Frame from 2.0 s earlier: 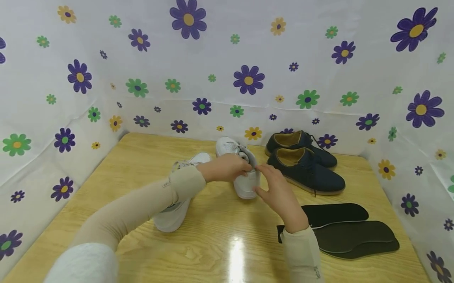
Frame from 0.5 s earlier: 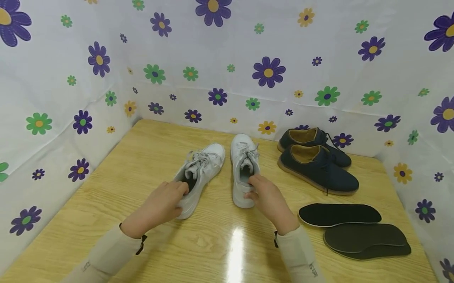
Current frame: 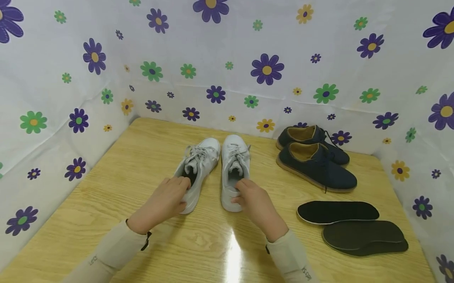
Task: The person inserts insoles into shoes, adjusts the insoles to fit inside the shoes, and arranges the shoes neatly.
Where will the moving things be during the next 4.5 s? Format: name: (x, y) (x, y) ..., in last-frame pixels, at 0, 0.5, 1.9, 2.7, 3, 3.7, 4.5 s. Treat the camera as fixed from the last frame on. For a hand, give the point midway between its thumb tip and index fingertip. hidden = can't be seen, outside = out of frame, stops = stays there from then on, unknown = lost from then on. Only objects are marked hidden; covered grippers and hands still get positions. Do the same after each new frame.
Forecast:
white sneaker: (197, 171) (196, 172) (198, 168) (196, 161) stops
black insole with white underside: (338, 211) (338, 211) (338, 211) (338, 211) (338, 209) (339, 206) (294, 184)
left hand: (182, 192) (183, 193) (200, 187) (217, 173) (224, 173) (220, 172) (231, 167)
right hand: (226, 193) (220, 198) (215, 197) (306, 199) (316, 203) (311, 201) (264, 176)

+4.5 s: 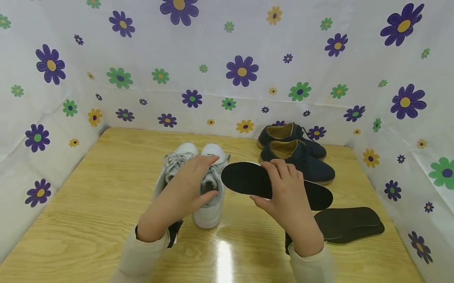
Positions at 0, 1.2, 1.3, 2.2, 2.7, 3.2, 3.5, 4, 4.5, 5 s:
black insole with white underside: (277, 185) (252, 195) (250, 195) (247, 226) (241, 227) (222, 211) (214, 201) (206, 193) (206, 196) (208, 205)
left hand: (213, 175) (216, 180) (216, 179) (206, 176) (206, 173) (204, 169) (205, 169) (210, 171) (209, 170) (207, 168)
right hand: (247, 180) (227, 185) (226, 187) (231, 199) (224, 205) (212, 197) (206, 189) (201, 182) (198, 184) (196, 189)

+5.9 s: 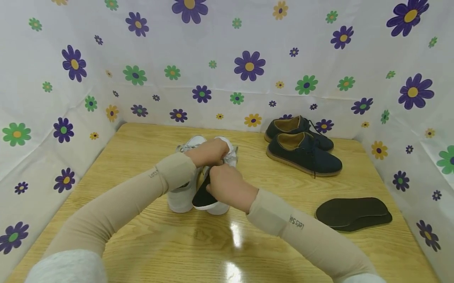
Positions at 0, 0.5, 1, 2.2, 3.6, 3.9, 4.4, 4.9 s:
right hand: (206, 184) (197, 186) (202, 181) (199, 191) (204, 180) (202, 182) (205, 174) (206, 172)

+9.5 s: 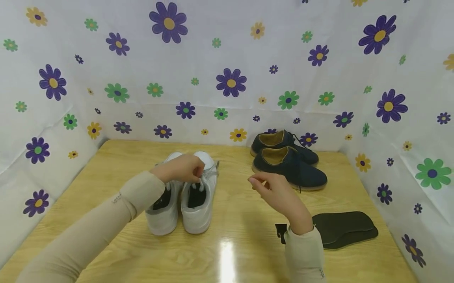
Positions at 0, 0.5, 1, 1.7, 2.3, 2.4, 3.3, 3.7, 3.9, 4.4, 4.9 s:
navy lace-up shoe: (285, 145) (285, 145) (287, 144) (273, 145) (261, 153) (258, 154) (242, 173) (235, 189) (234, 190) (234, 190) (232, 187)
left hand: (194, 177) (227, 152) (254, 146) (245, 152) (239, 159) (241, 162) (241, 186) (240, 203) (239, 206) (231, 210) (229, 209)
right hand: (240, 179) (261, 181) (266, 182) (264, 182) (262, 183) (262, 184) (259, 187) (257, 188) (256, 189) (260, 189) (277, 187)

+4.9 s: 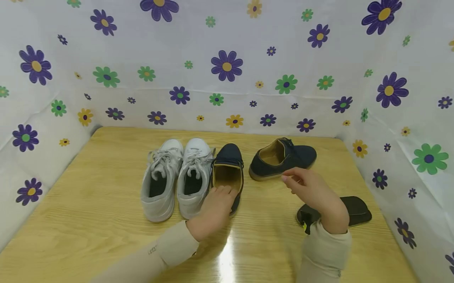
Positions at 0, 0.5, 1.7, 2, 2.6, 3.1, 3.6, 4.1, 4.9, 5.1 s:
dark olive insole: (344, 208) hidden (328, 202) (325, 192) (326, 188) (326, 186) (327, 187) (329, 189) (252, 159) (239, 161)
dark olive insole: (355, 219) (355, 219) (332, 213) (327, 202) (327, 198) (323, 196) (325, 195) (331, 201) (328, 190) (328, 190)
left hand: (225, 197) (231, 198) (233, 199) (233, 199) (233, 199) (232, 198) (231, 199) (232, 198) (227, 160) (217, 154)

